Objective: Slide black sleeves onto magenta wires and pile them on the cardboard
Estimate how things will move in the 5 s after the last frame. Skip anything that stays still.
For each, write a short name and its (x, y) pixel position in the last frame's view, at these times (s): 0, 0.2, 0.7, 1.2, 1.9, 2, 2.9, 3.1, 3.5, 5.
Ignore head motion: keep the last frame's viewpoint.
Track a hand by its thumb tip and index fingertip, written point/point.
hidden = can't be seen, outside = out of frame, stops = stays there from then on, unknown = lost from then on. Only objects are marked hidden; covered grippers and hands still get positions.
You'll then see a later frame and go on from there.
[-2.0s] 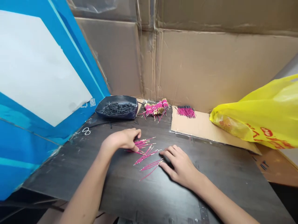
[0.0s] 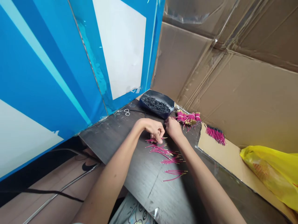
small bunch of magenta wires: (159, 138) (159, 139) (171, 142) (203, 158) (198, 158) (197, 157) (205, 157) (205, 160) (207, 164) (203, 165)
left hand: (164, 148)/(158, 140) (164, 148)/(159, 141) (179, 150)/(172, 146) (216, 166)/(208, 167) (210, 165)/(202, 165) (208, 163)/(202, 165) (210, 160)/(206, 167) (209, 163)/(203, 169) (209, 166)/(203, 172) (206, 168)/(201, 175)
right hand: (167, 124)/(166, 122) (167, 124)/(167, 122) (180, 136)/(179, 136) (217, 163)/(210, 162) (213, 165)/(208, 163) (212, 165)/(207, 163) (215, 166)/(212, 166) (218, 165)/(215, 165) (217, 166)/(213, 165) (215, 168)/(210, 170)

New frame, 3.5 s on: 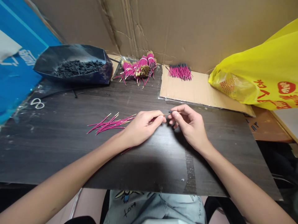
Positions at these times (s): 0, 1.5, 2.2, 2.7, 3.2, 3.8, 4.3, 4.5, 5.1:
small bunch of magenta wires: (164, 116) (161, 119) (159, 120) (162, 118) (163, 119) (164, 122) (161, 118) stops
small bunch of black sleeves: (170, 112) (167, 118) (165, 119) (166, 117) (168, 119) (168, 121) (167, 118) stops
left hand: (165, 117)/(164, 126) (163, 121)/(163, 129) (158, 119)/(157, 127) (162, 117)/(160, 124) (164, 119)/(162, 126) (168, 125)/(163, 129) (164, 118)/(162, 123) (164, 117)/(162, 123) (162, 118)/(164, 122)
right hand: (172, 113)/(171, 113) (170, 117)/(169, 121) (168, 119)/(168, 124) (168, 118)/(170, 123) (170, 118)/(166, 117) (170, 122)/(166, 120) (167, 119)/(171, 122) (169, 116)/(170, 120) (169, 118)/(168, 119)

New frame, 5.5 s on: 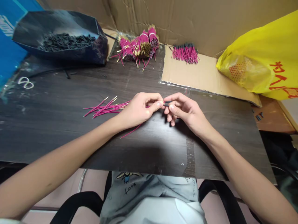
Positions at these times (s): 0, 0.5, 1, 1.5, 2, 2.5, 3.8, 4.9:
small bunch of magenta wires: (162, 105) (163, 104) (163, 104) (168, 97) (173, 100) (172, 102) (183, 65) hidden
small bunch of black sleeves: (167, 105) (168, 103) (166, 104) (176, 96) (182, 95) (178, 94) (191, 50) hidden
left hand: (166, 104)/(161, 113) (166, 105)/(162, 112) (166, 104)/(164, 112) (167, 99)/(162, 109) (170, 107)/(165, 115) (172, 110)/(170, 120) (160, 99)/(157, 102) (150, 104)/(143, 107)
right hand: (167, 106)/(165, 103) (170, 101)/(166, 104) (167, 103)/(167, 104) (175, 97)/(173, 93) (171, 100)/(170, 102) (166, 103)/(168, 108) (174, 71)/(182, 75) unknown

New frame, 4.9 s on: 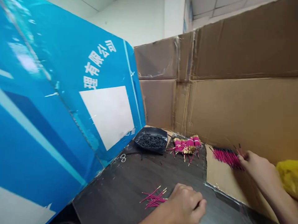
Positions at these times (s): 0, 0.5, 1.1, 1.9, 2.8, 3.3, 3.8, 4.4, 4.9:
small bunch of magenta wires: hidden hidden hidden (163, 187) (160, 203) outside outside outside (209, 208)
left hand: (203, 204)/(196, 206) (194, 181)/(190, 192) (182, 164)/(178, 173) (161, 190)/(160, 185) (160, 205)/(158, 206) outside outside outside (222, 217)/(216, 213)

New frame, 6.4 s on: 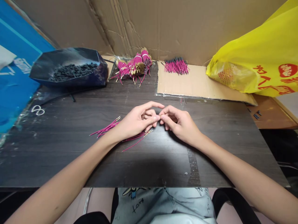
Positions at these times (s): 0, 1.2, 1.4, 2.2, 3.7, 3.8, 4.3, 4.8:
left hand: (162, 119)/(165, 111) (160, 115)/(156, 118) (159, 115)/(155, 119) (160, 116)/(156, 120) (160, 118)/(156, 122) stops
right hand: (160, 117)/(159, 119) (161, 115)/(163, 116) (162, 113)/(164, 114) (164, 114)/(164, 113) (167, 118)/(165, 115) stops

